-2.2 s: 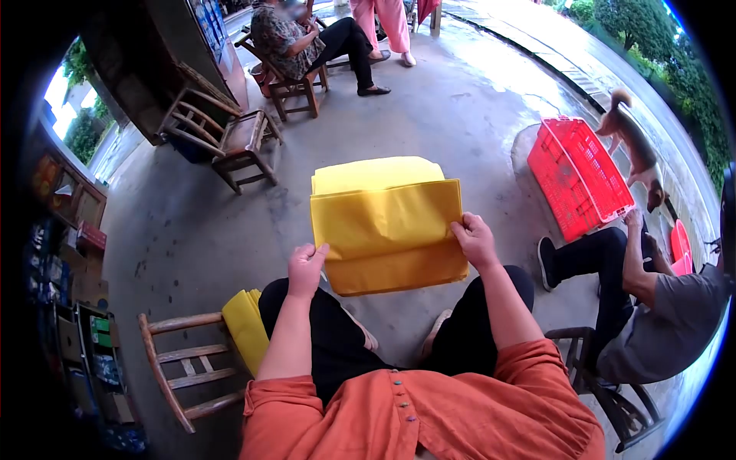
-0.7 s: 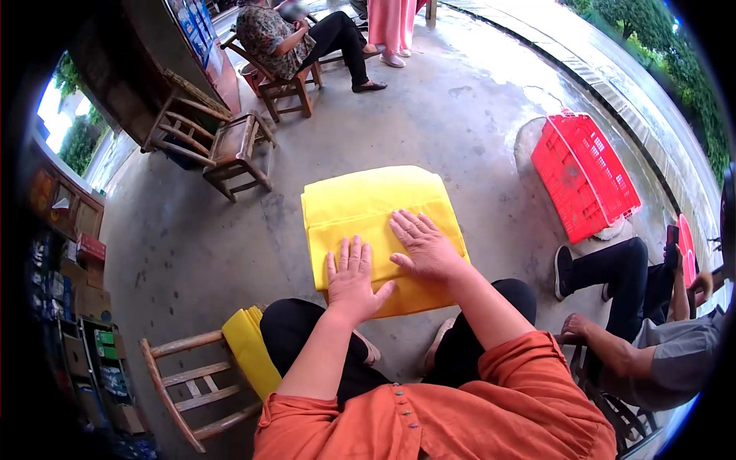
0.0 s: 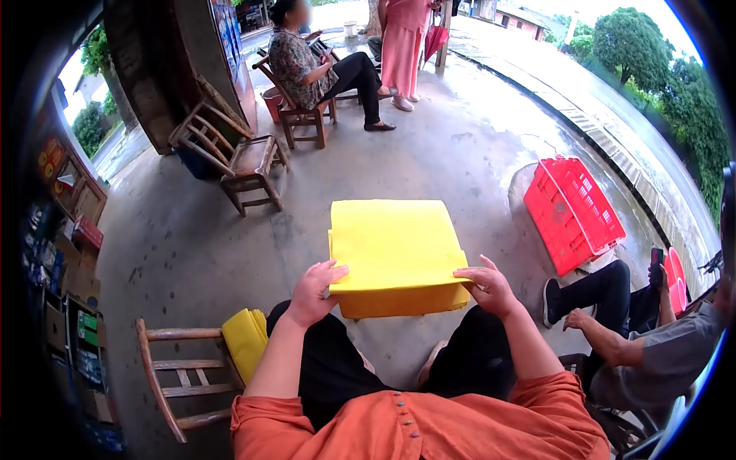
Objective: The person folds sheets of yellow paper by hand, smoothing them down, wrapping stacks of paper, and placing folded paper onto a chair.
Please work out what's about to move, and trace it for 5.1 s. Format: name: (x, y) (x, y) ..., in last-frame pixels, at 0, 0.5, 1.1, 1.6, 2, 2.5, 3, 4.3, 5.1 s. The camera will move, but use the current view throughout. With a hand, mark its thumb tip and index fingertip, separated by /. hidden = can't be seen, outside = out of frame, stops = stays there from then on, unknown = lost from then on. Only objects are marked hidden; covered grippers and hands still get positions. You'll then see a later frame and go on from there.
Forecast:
yellow paper sheets: (394, 251) (400, 250) (396, 243) (407, 238) (389, 245) (392, 240) (408, 263) (362, 331) (327, 314)
left hand: (341, 287)/(348, 275) (338, 270)/(337, 267) (385, 252)/(381, 231) (377, 255)/(380, 233) (360, 252)/(356, 229) (365, 268)/(370, 245) (374, 298)/(365, 274) (336, 301)/(345, 292) (316, 321)/(317, 307)
right hand: (465, 282)/(457, 273) (457, 256)/(455, 251) (450, 244)/(457, 239) (375, 248)/(383, 225) (422, 237)/(437, 216) (429, 251)/(438, 230) (409, 278)/(404, 272) (380, 277)/(380, 295) (363, 334)/(360, 328)

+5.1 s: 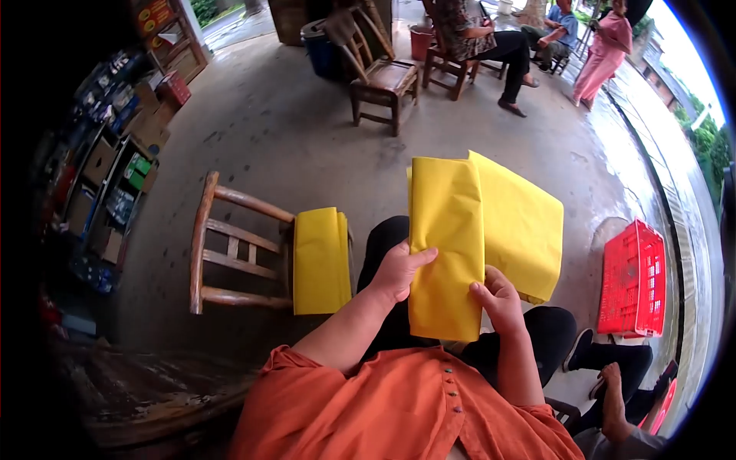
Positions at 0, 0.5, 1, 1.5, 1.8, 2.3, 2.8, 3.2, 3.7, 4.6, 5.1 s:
yellow paper sheets: (445, 247) (309, 235) (318, 259) (324, 243) stops
left hand: (433, 249)/(436, 236) (302, 239)/(306, 230) (305, 244)/(298, 230) (533, 295)/(547, 281) (524, 297)/(537, 280) (532, 297)/(540, 282) (537, 291)/(539, 280) (540, 282)/(538, 278) stops
right hand: (471, 282)/(466, 276) (435, 299)/(429, 292) (525, 282)/(518, 280) (549, 293)/(543, 288) (552, 293)/(542, 295) (551, 293)/(543, 292) (556, 293)/(550, 288) (554, 292)/(550, 288) (551, 286)/(546, 287) (557, 285)/(548, 287) (549, 288)/(561, 275)

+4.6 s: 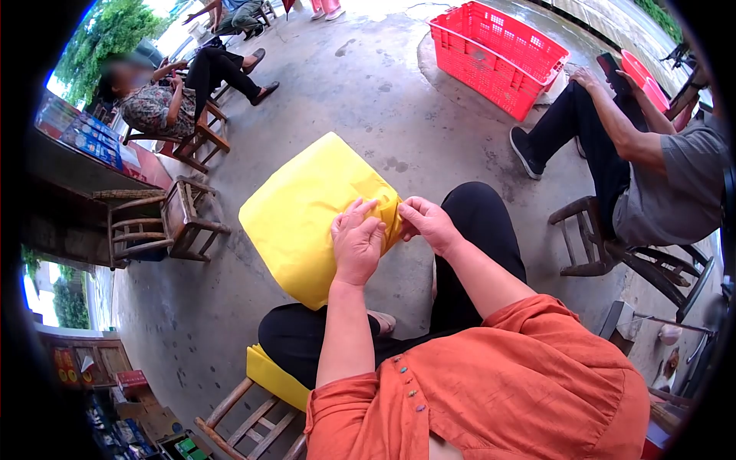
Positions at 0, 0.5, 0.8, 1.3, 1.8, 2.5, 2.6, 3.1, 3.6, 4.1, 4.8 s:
left hand: (383, 225)/(381, 225) (381, 226)/(379, 226) (347, 271)/(338, 245) (267, 264)/(267, 261) (258, 243)/(256, 247) (259, 268)/(250, 262) (260, 269)/(253, 264) (270, 267)/(267, 259) (329, 237)/(315, 216) (316, 242)/(299, 221) (275, 266)/(273, 254)
right hand: (400, 204)/(399, 212) (397, 215)/(389, 195) (392, 209)/(393, 201) (370, 176)/(369, 171) (346, 154)/(349, 148) (364, 173)/(354, 156) (366, 178)/(357, 160) (382, 189)/(374, 169) (381, 189)/(371, 169) (336, 239)/(324, 204) (391, 199)/(361, 194)

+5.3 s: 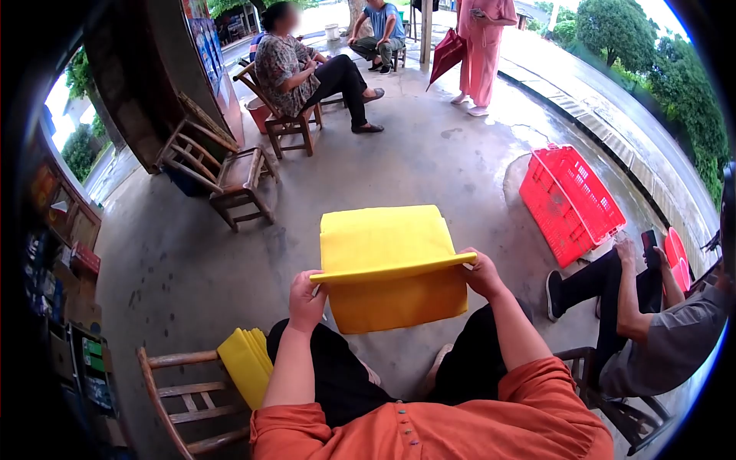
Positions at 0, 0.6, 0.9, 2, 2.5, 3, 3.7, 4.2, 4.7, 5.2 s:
yellow paper sheets: (389, 259) (388, 247) (391, 245) (384, 248) (387, 247) (388, 246) (385, 246) (387, 245) (342, 334) (258, 384)
left hand: (327, 279)/(328, 273) (339, 256)/(334, 236) (377, 258)/(375, 234) (342, 259)/(327, 238) (368, 257)/(361, 234) (375, 241)/(365, 221) (353, 280)/(343, 251) (347, 285)/(352, 273) (320, 352)/(335, 334) (249, 390)/(248, 383)
right hand: (453, 265)/(449, 258) (444, 245)/(447, 246) (436, 241)/(443, 226) (428, 241)/(441, 217) (417, 255)/(425, 229) (403, 247)/(413, 219) (427, 273)/(434, 243) (395, 294)/(391, 288) (361, 358)/(349, 343) (367, 340)/(360, 342)

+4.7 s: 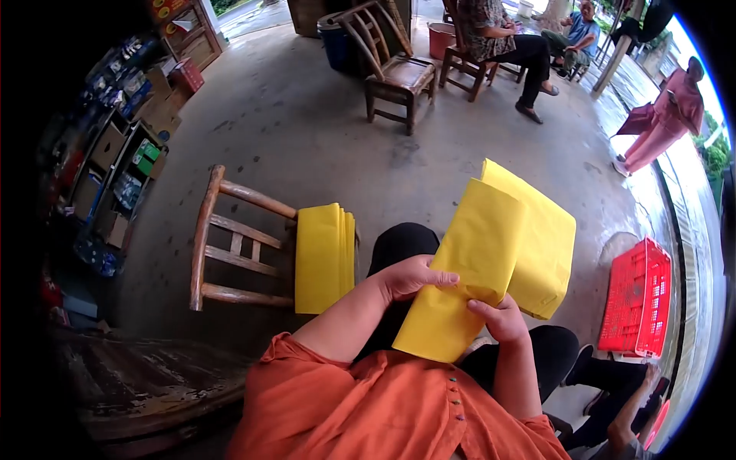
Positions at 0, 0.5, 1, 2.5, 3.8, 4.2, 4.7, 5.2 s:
yellow paper sheets: (466, 270) (314, 264) (320, 257) (329, 243) stops
yellow paper sheets: (538, 242) (538, 242) (538, 242) (601, 278) (596, 269) (571, 255) (553, 225) (551, 219)
left hand: (454, 274)/(465, 267) (304, 265)/(306, 258) (301, 249)/(294, 234) (546, 314)/(551, 296) (549, 300)/(551, 289) (470, 258)/(484, 235) (479, 208)/(472, 209) (471, 207)/(465, 209)
right hand: (473, 302)/(467, 282) (477, 289)/(467, 287) (529, 302)/(520, 299) (566, 314)/(559, 304) (562, 295)/(570, 284) (566, 279)/(569, 272) (573, 248)/(573, 247) (568, 251)/(570, 253)

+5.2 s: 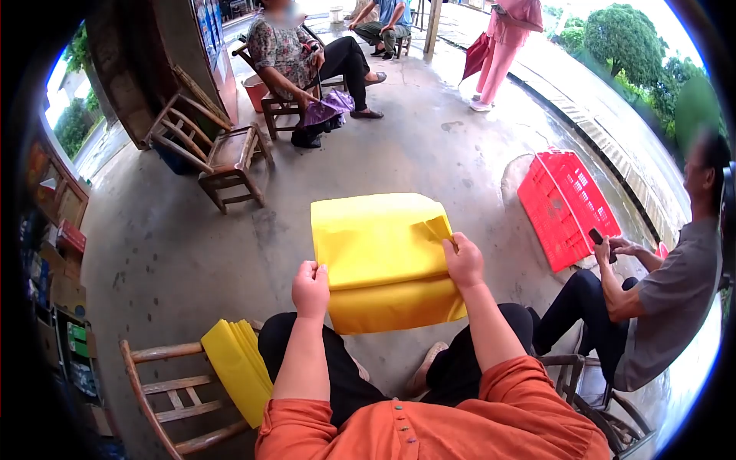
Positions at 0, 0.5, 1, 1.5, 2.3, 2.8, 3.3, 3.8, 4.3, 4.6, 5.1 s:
yellow paper sheets: (385, 250) (383, 251) (382, 252) (384, 249) (391, 257) (389, 265) (378, 247) (380, 242) (370, 240) (380, 241) (371, 244)
left hand: (322, 266)/(320, 269) (323, 272)/(317, 270) (395, 267)/(392, 242) (361, 286)/(348, 249) (334, 284)/(343, 270) (331, 284)/(333, 277) (321, 272)/(313, 267) (383, 253)/(379, 227) (366, 256)/(360, 229) (345, 253)/(333, 226) (323, 242)/(321, 247)
right hand: (447, 242)/(451, 241) (444, 240)/(449, 240) (433, 246)/(437, 230) (404, 261)/(413, 227) (464, 275)/(445, 258) (453, 266)/(450, 257) (440, 233)/(445, 234) (439, 234)/(445, 229) (374, 242)/(380, 217) (422, 229)/(434, 206) (392, 241)/(399, 213)

